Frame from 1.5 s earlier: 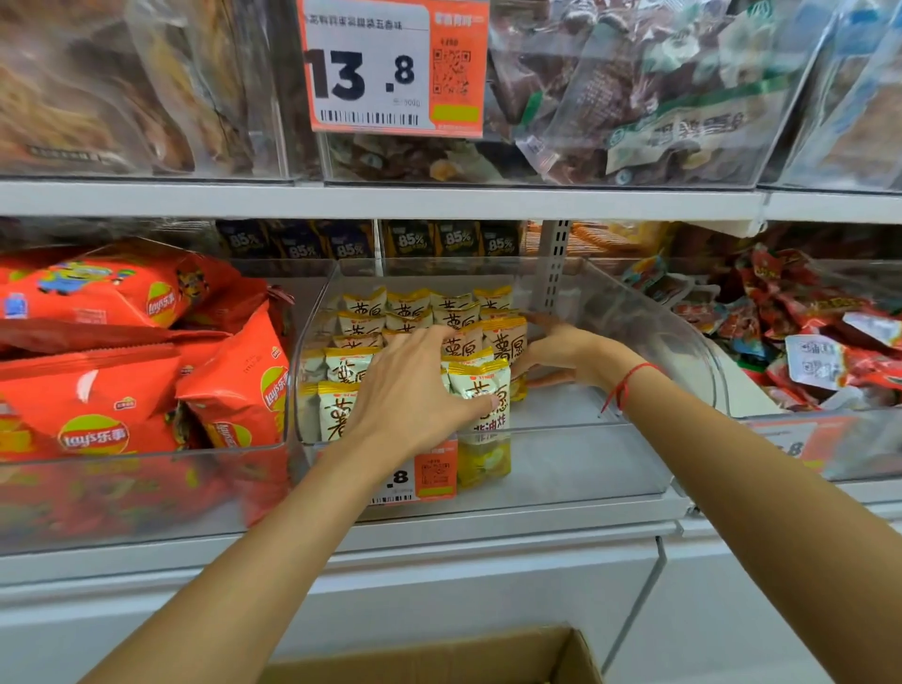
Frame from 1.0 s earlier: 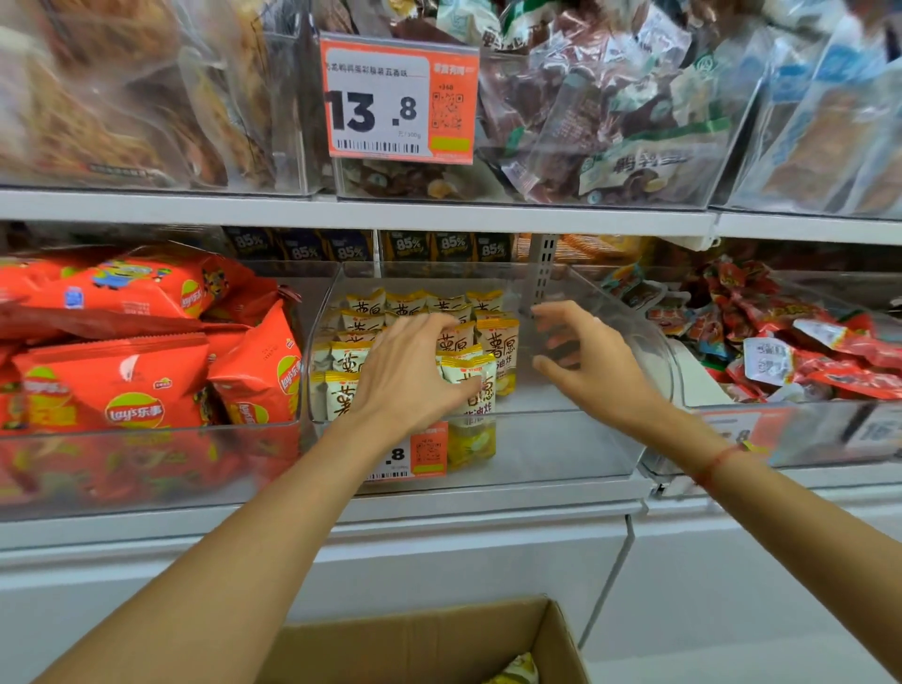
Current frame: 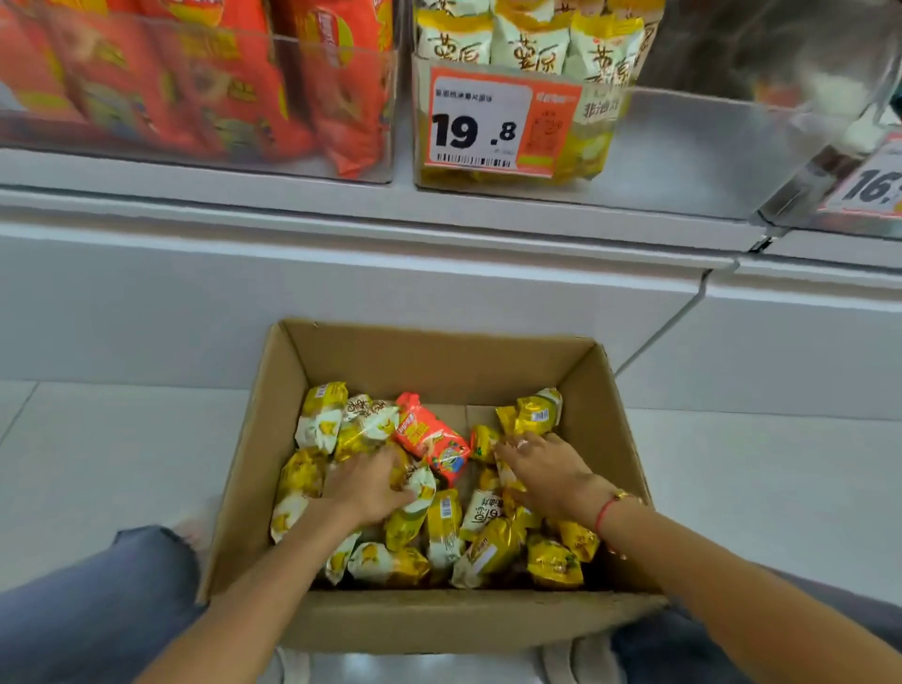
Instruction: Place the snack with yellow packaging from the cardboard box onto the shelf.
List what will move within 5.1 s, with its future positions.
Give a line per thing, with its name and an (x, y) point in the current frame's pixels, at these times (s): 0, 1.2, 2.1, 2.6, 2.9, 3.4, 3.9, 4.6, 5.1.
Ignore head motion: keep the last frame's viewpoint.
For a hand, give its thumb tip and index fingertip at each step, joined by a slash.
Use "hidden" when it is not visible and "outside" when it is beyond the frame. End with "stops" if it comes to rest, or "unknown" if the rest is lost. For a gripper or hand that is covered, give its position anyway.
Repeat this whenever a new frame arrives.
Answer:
yellow and white snack packet: (390, 468) (429, 241) outside outside outside (673, 105) (649, 117) stops
yellow and white snack packet: (510, 477) (516, 299) (651, 68) (663, 35) stops
left hand: (418, 491)/(399, 470) (457, 201)/(451, 230) outside outside outside (714, 104)/(720, 6) (700, 99)/(682, 40) (473, 265)/(480, 254) (352, 412)/(354, 395)
right hand: (507, 480)/(497, 440) (522, 297)/(477, 297) (617, 96)/(635, 87) (676, 77)/(712, 33) (788, 100)/(773, 100) (799, 94)/(766, 119) (802, 94)/(767, 132) (577, 348)/(558, 311) (444, 455)/(439, 422)

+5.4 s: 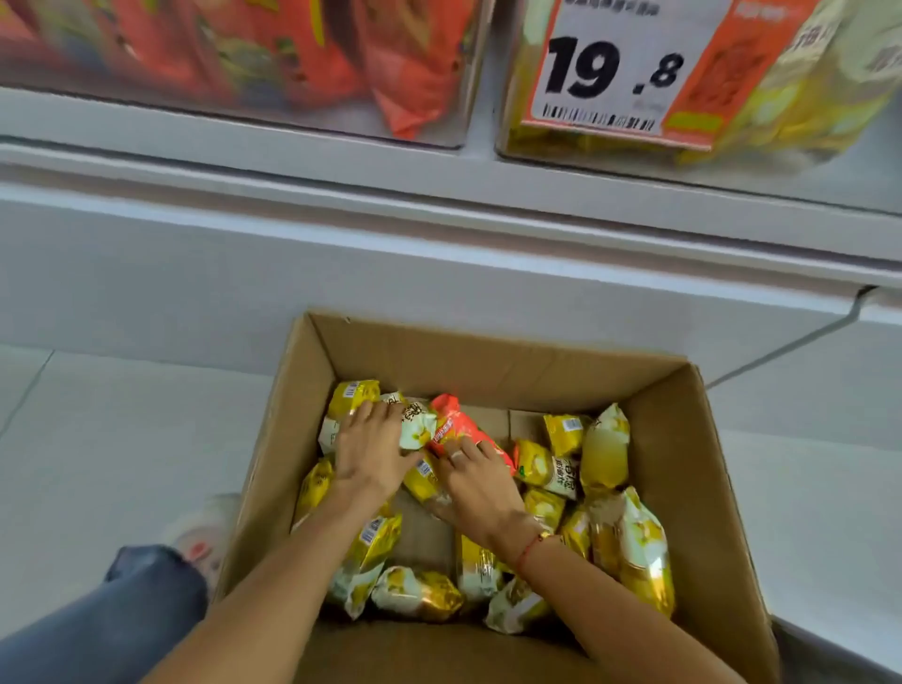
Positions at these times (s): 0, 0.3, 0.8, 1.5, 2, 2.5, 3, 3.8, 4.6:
yellow and white snack packet: (423, 479) (422, 475) (554, 375) outside outside outside outside hidden outside
yellow and white snack packet: (413, 426) (399, 406) (455, 341) outside outside outside outside outside outside
left hand: (425, 440)/(402, 397) (422, 413)/(381, 394) (495, 315)/(470, 323) unknown
right hand: (433, 531)/(451, 487) (413, 505)/(446, 465) (591, 383)/(522, 371) outside outside outside outside outside outside

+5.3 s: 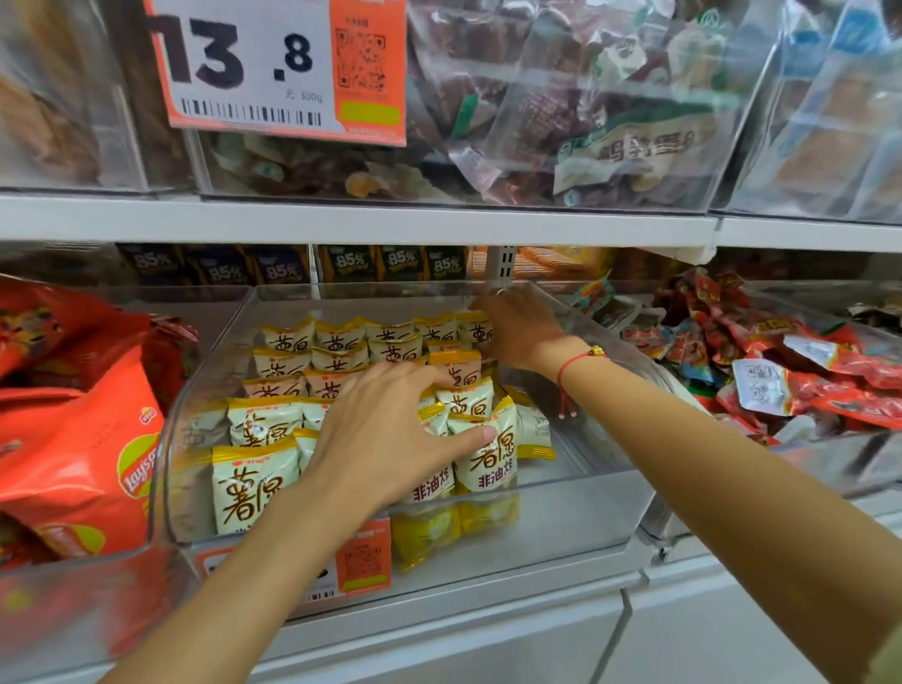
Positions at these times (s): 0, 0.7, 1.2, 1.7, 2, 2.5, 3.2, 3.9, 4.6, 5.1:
yellow and white snack packet: (528, 427) (526, 392) (496, 360) stops
yellow and white snack packet: hidden hidden hidden hidden hidden hidden hidden outside outside (519, 634)
left hand: (503, 424)/(466, 368) (501, 426)/(462, 368) (500, 424)/(462, 370) (500, 425)/(461, 372) (500, 424)/(463, 371) (500, 424)/(461, 368) outside/(409, 642) outside outside outside
right hand: (472, 341)/(471, 302) (526, 403)/(492, 364) (489, 377)/(488, 337) (495, 376)/(489, 332) (489, 367)/(482, 323) (495, 367)/(486, 316) outside outside outside (525, 678)/(492, 572)

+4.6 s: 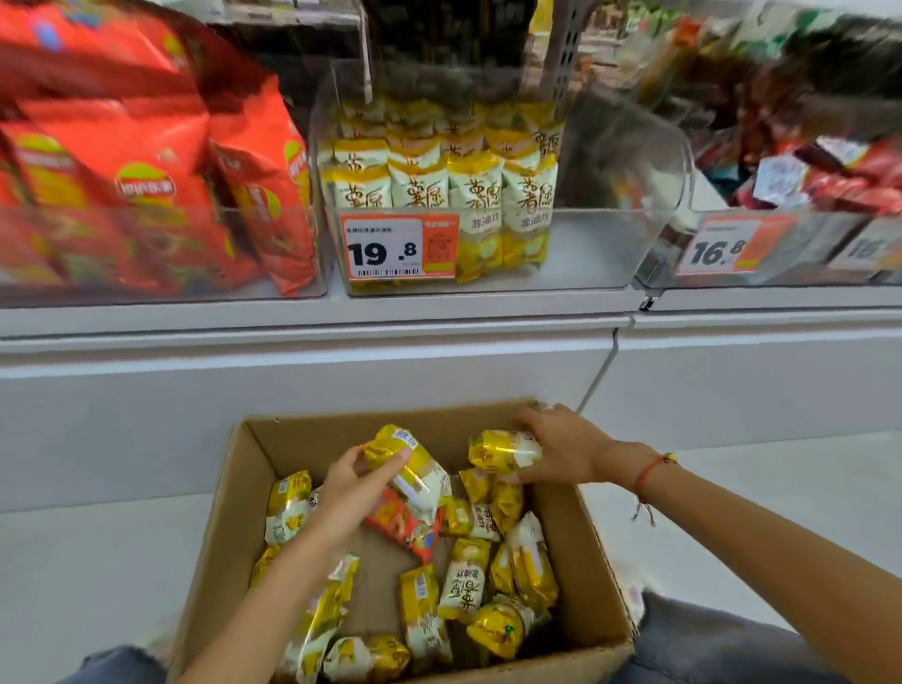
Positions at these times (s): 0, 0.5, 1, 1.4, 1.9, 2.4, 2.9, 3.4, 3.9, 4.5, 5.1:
yellow and white snack packet: (505, 451) (539, 284) (502, 221) (507, 236) (611, 86) (560, 170) (549, 165) (555, 164) (577, 240) (600, 175) (575, 241)
yellow and white snack packet: (409, 468) (420, 317) (473, 254) (461, 174) outside outside (446, 15) (488, 8) (589, 31) (481, 4) (478, 19)
left hand: (409, 451)/(400, 446) (429, 315)/(415, 283) (447, 242)/(452, 243) (457, 217)/(444, 182) (502, 83)/(483, 20) (469, 95)/(451, 53) (459, 97)/(444, 62) (472, 97)/(455, 63) (501, 122)/(480, 98) (478, 76)/(462, 44) (477, 84)/(460, 54)
right hand: (505, 477)/(510, 421) (539, 306)/(527, 237) (520, 218)/(471, 208) (529, 195)/(512, 218) (596, 114)/(635, 22) (554, 177)/(535, 136) (546, 175)/(537, 126) (570, 162)/(559, 109) (589, 181)/(565, 172) (559, 166)/(574, 164) (538, 150)/(559, 176)

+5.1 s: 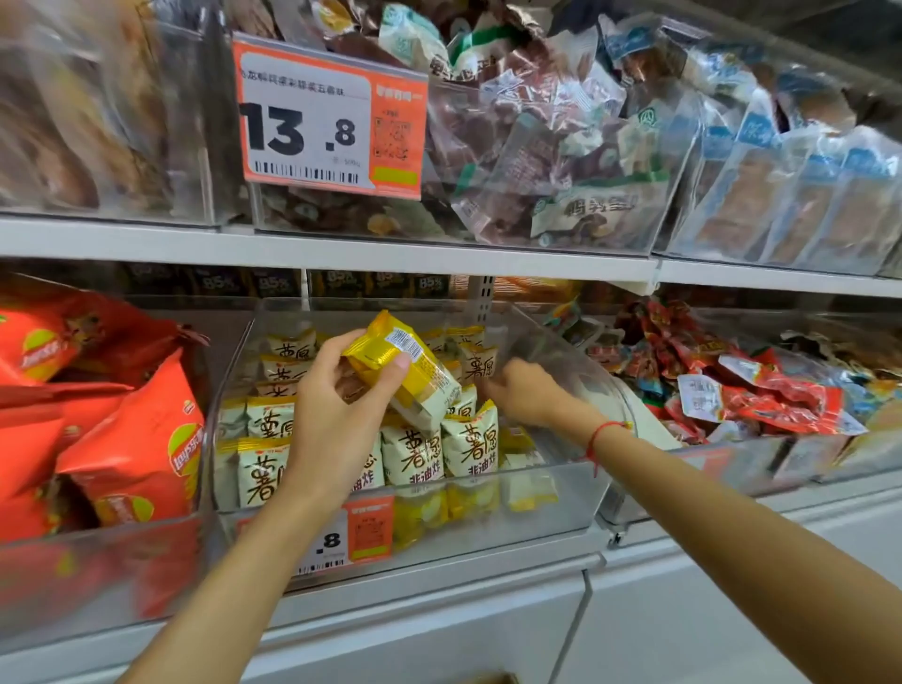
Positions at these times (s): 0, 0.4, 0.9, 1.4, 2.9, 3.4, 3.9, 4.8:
yellow and white snack packet: (524, 472) (527, 478) (501, 402) (491, 389) hidden (496, 385) stops
yellow and white snack packet: (403, 371) (405, 372) (403, 372) (402, 370) (493, 370) (559, 352) (569, 373) (512, 423)
left hand: (408, 356)/(388, 328) (410, 358)/(390, 327) (408, 356)/(392, 329) (406, 358)/(392, 330) (480, 316)/(465, 320) (574, 342)/(545, 311) (502, 446)/(493, 384) (483, 442)/(471, 387)
right hand: (474, 378)/(499, 404) (504, 459)/(517, 432) (475, 362)/(487, 361) (489, 383)/(468, 363) (484, 407)/(506, 337) (606, 362)/(573, 364) (555, 367)/(579, 327) (529, 417)/(520, 366)

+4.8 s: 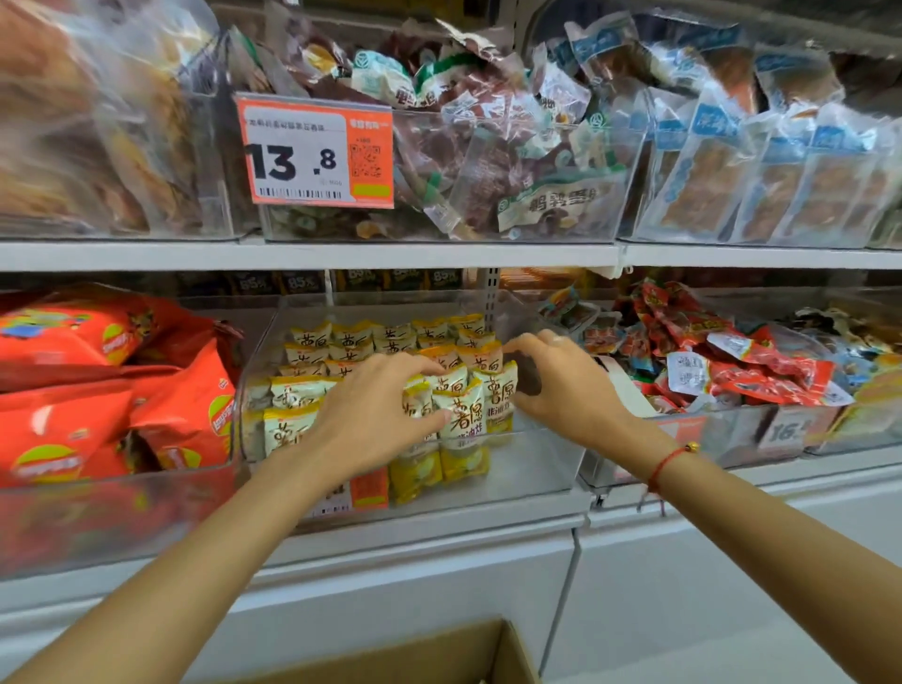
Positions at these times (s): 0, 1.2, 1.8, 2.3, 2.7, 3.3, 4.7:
yellow and white snack packet: hidden outside outside (445, 517) (525, 427) (508, 406) (516, 428)
yellow and white snack packet: hidden outside outside (412, 580) (426, 488) (367, 488) (607, 353)
left hand: (460, 409)/(453, 364) outside outside (411, 596)/(387, 525) (441, 507)/(389, 423) (373, 504)/(338, 424) (536, 417)/(533, 367)
right hand: (511, 391)/(503, 346) outside (401, 653)/(432, 666) (469, 536)/(458, 531) (499, 465)/(495, 439) (498, 416)/(527, 366) (603, 344)/(630, 341)

